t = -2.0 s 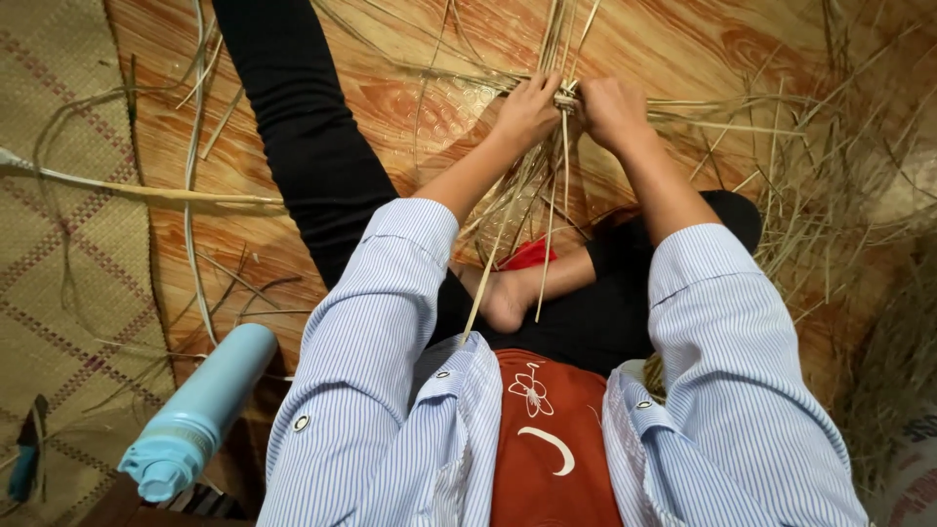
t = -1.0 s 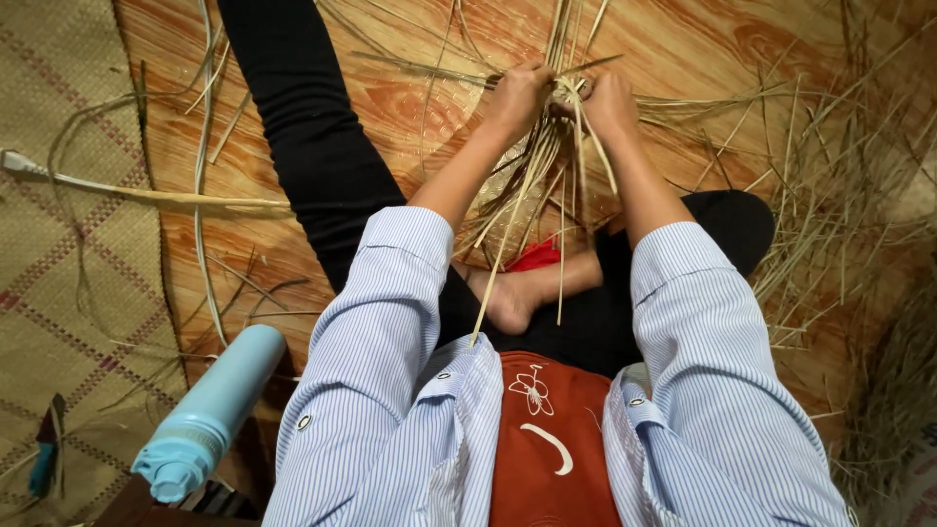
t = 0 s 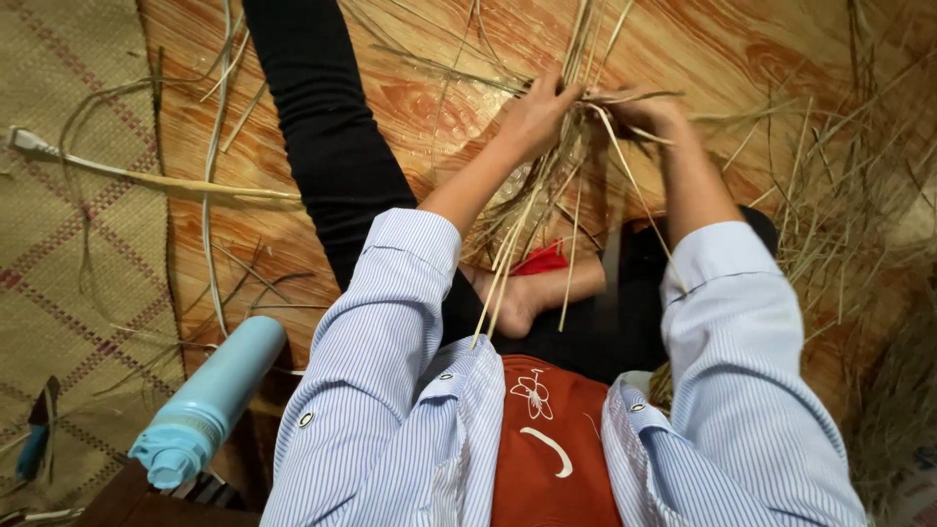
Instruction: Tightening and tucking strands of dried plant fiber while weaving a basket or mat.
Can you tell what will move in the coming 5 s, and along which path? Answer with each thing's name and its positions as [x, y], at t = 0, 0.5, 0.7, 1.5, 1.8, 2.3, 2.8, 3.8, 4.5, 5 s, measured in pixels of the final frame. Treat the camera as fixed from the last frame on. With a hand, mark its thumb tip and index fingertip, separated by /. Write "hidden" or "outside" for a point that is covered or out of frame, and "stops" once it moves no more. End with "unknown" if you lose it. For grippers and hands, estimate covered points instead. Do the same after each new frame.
left hand: [560, 98]/[580, 90] [550, 108]/[557, 114] [554, 104]/[564, 106] [556, 112]/[590, 94] [545, 113]/[591, 95] [545, 119]/[588, 101] [537, 121]/[587, 101] [556, 130]/[582, 111] [577, 72]/[595, 59] [585, 71]/[592, 76]
right hand: [598, 92]/[597, 103] [597, 99]/[603, 104] [604, 97]/[608, 107] [604, 122]/[594, 121] [601, 124]/[592, 120] [607, 113]/[597, 102] [590, 140]/[599, 100] [592, 100]/[593, 95] [602, 102]/[600, 96] [593, 102]/[592, 99]

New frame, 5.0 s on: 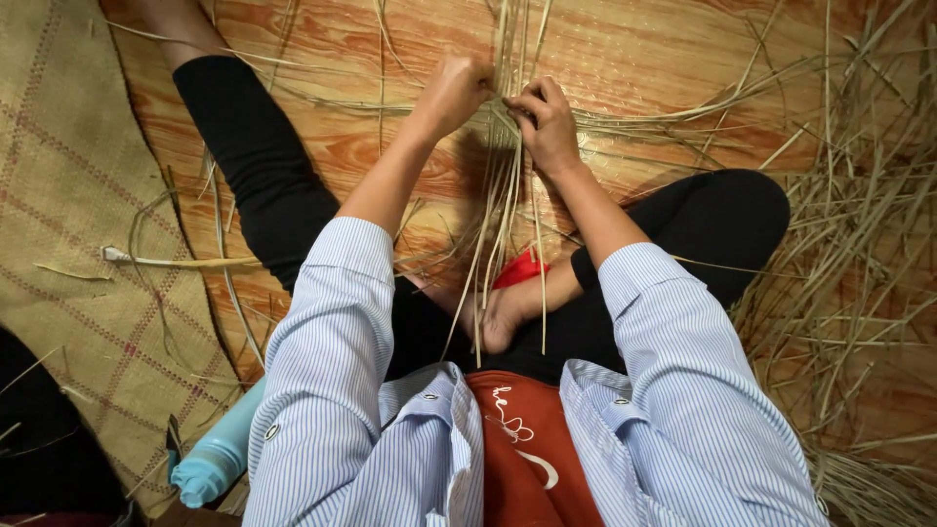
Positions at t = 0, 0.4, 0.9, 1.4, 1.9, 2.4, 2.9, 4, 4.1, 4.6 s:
cross-shaped woven fiber base: [504, 108] [506, 108] [515, 104] [517, 104] [515, 107] [513, 112] [514, 115] [494, 114] [491, 122] [506, 126]
left hand: [487, 86]/[495, 88] [483, 113]/[488, 99] [510, 40]/[515, 39] [516, 49]/[510, 46] [512, 35]/[512, 27] [499, 102]/[503, 111] [512, 133]/[518, 88] [529, 147]/[519, 100] [530, 145]/[517, 98] [475, 131]/[473, 117]
right hand: [513, 109]/[509, 107] [514, 109]/[508, 104] [494, 123]/[510, 103] [493, 121]/[508, 99] [494, 126]/[508, 104] [494, 120]/[508, 89] [509, 123]/[507, 110] [478, 220]/[509, 195] [475, 222]/[510, 191] [484, 209]/[502, 177]

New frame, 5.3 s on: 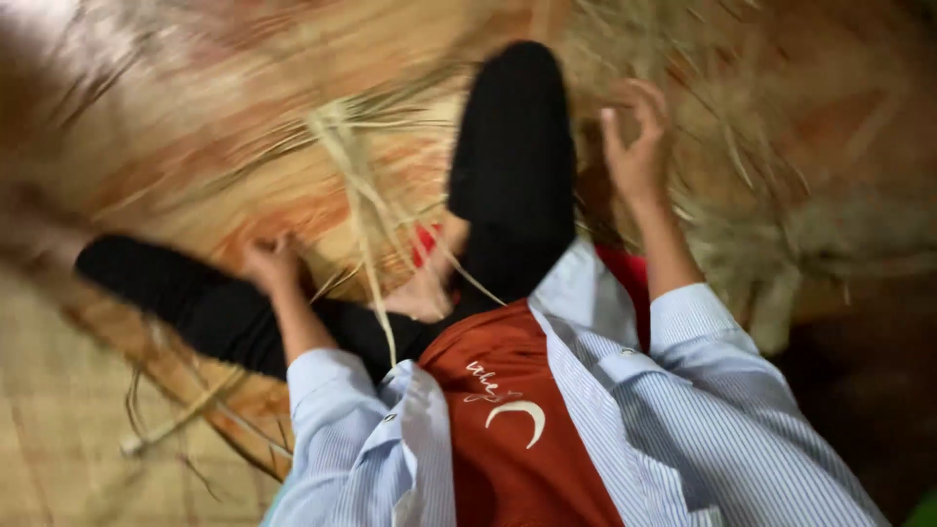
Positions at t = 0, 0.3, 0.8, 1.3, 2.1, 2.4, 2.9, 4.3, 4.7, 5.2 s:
cross-shaped woven fiber base: [331, 123] [331, 123] [331, 123] [331, 123] [331, 123] [331, 123] [333, 53] [333, 57] [323, 45] [326, 45]
single dried fiber strand: hidden [725, 209] [741, 183] [601, 187] [371, 60] [315, 38] [327, 23] hidden hidden hidden
left hand: [289, 232]/[267, 239] [276, 202]/[275, 211] [288, 176]/[289, 184] [595, 191]/[598, 163] [259, 77]/[260, 74] [275, 37]/[276, 35] [288, 9]/[292, 28] [310, 27]/[313, 25] [295, 30]/[305, 29] [298, 25]/[313, 27]
right hand: [604, 122]/[622, 99] [709, 197]/[719, 193] [765, 168]/[762, 175] [610, 199]/[607, 191] [465, 30]/[451, 4] [339, 45]/[337, 40] [338, 23]/[337, 25] [352, 45]/[320, 30] [333, 45]/[324, 37] [330, 40]/[328, 35]

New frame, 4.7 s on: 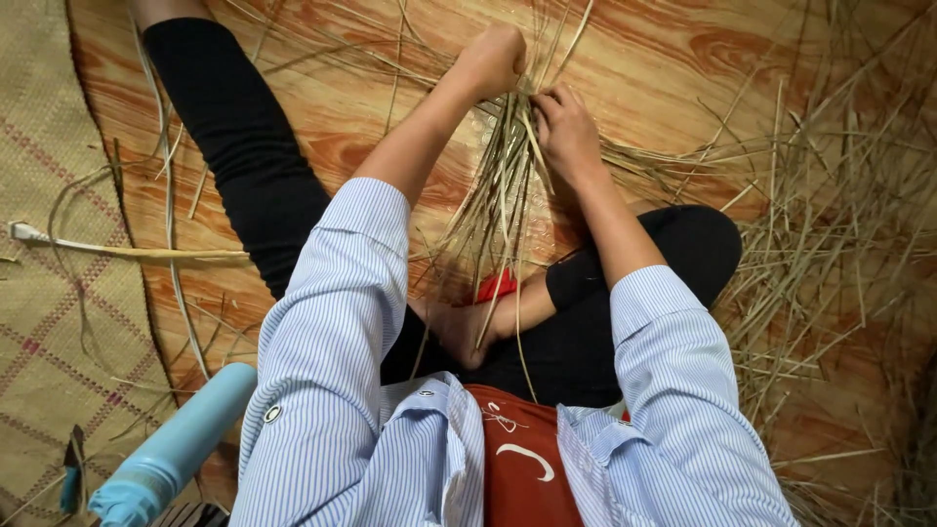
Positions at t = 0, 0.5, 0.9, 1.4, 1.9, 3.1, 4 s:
left hand: [503, 73]/[513, 78] [508, 70]/[520, 80] [513, 69]/[520, 79] [521, 74]/[515, 87] [514, 89]/[512, 90] [523, 76]/[525, 89] [517, 71]/[525, 88]
right hand: [535, 108]/[530, 96] [531, 100]/[531, 95] [530, 94]/[529, 93] [537, 90]/[538, 88] [538, 91]/[540, 83] [536, 107]/[531, 114] [545, 124]/[532, 104]

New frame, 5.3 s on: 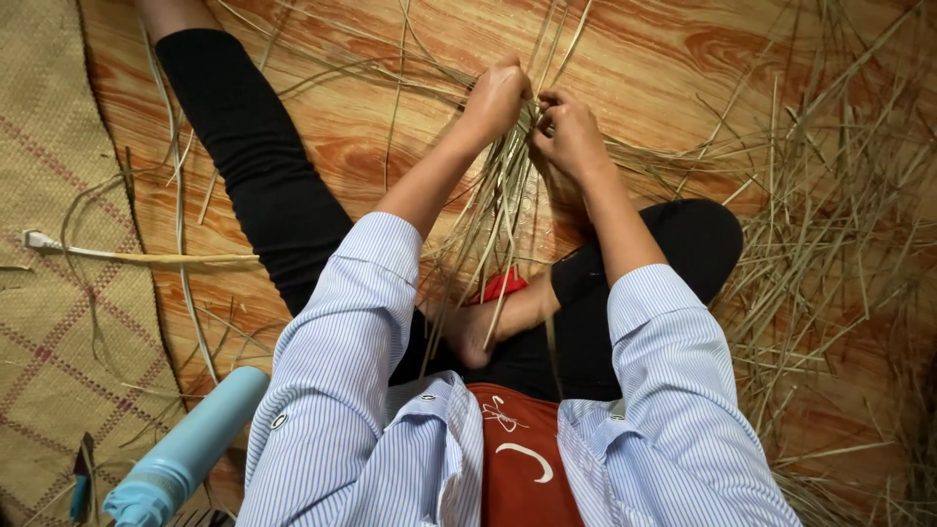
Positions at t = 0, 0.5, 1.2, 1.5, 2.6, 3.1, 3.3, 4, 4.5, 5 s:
left hand: [515, 88]/[525, 102] [525, 93]/[524, 96] [523, 84]/[521, 91] [521, 94]/[527, 97] [526, 81]/[526, 84] [520, 111]/[533, 111] [519, 105]/[531, 111] [519, 102]/[531, 100] [516, 100]/[528, 105] [533, 86]/[524, 81]
right hand: [537, 136]/[536, 133] [562, 64]/[551, 79] [551, 93]/[558, 91] [543, 98]/[547, 98] [552, 86]/[550, 78] [563, 17]/[582, 8] [574, 16]/[579, 21] [546, 103]/[543, 102] [536, 109]/[540, 117] [531, 137]/[533, 100]

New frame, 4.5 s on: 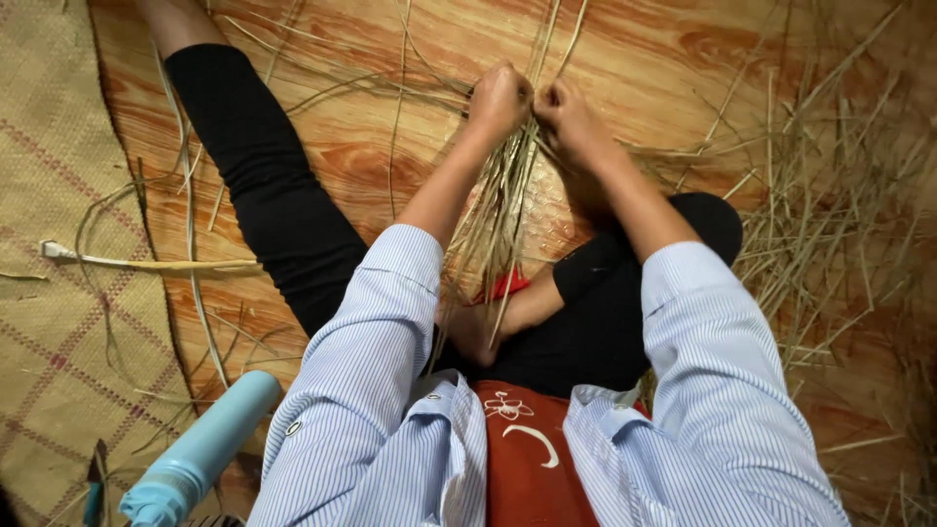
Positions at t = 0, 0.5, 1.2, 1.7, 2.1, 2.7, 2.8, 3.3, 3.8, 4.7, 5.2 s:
left hand: [515, 99]/[526, 103] [531, 85]/[523, 80] [526, 81]/[524, 83] [526, 84]/[526, 92] [517, 93]/[525, 84] [518, 91]/[525, 91] [520, 89]/[525, 88] [524, 96]/[523, 96] [541, 100]/[526, 89] [533, 104]/[523, 83] [516, 97]/[524, 89]
right hand: [534, 106]/[539, 115] [530, 134]/[531, 98] [542, 122]/[538, 95] [548, 91]/[543, 85] [557, 76]/[572, 52] [579, 40]/[581, 40] [566, 64]/[572, 58] [545, 103]/[546, 106] [554, 117]/[543, 106] [553, 109]/[542, 102] [558, 96]/[558, 93]

